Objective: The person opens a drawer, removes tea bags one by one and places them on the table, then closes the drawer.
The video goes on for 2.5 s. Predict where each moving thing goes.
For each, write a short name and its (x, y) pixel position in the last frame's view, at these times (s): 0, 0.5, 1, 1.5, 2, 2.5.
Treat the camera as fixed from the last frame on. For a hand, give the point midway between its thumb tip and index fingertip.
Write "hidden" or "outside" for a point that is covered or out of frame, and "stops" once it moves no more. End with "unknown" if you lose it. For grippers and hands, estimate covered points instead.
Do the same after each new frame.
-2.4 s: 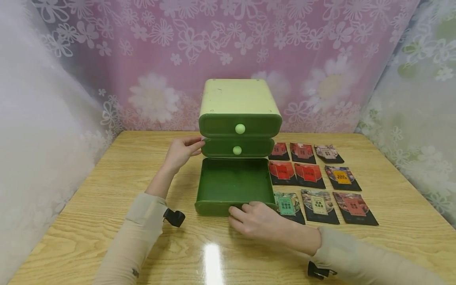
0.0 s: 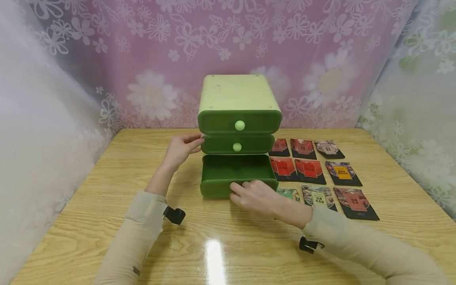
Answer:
green plastic drawer: (238, 177) (237, 174) (236, 172) (234, 167) (232, 165) (230, 162)
right hand: (242, 196) (242, 192) (241, 186) (240, 181) (240, 178) (240, 176)

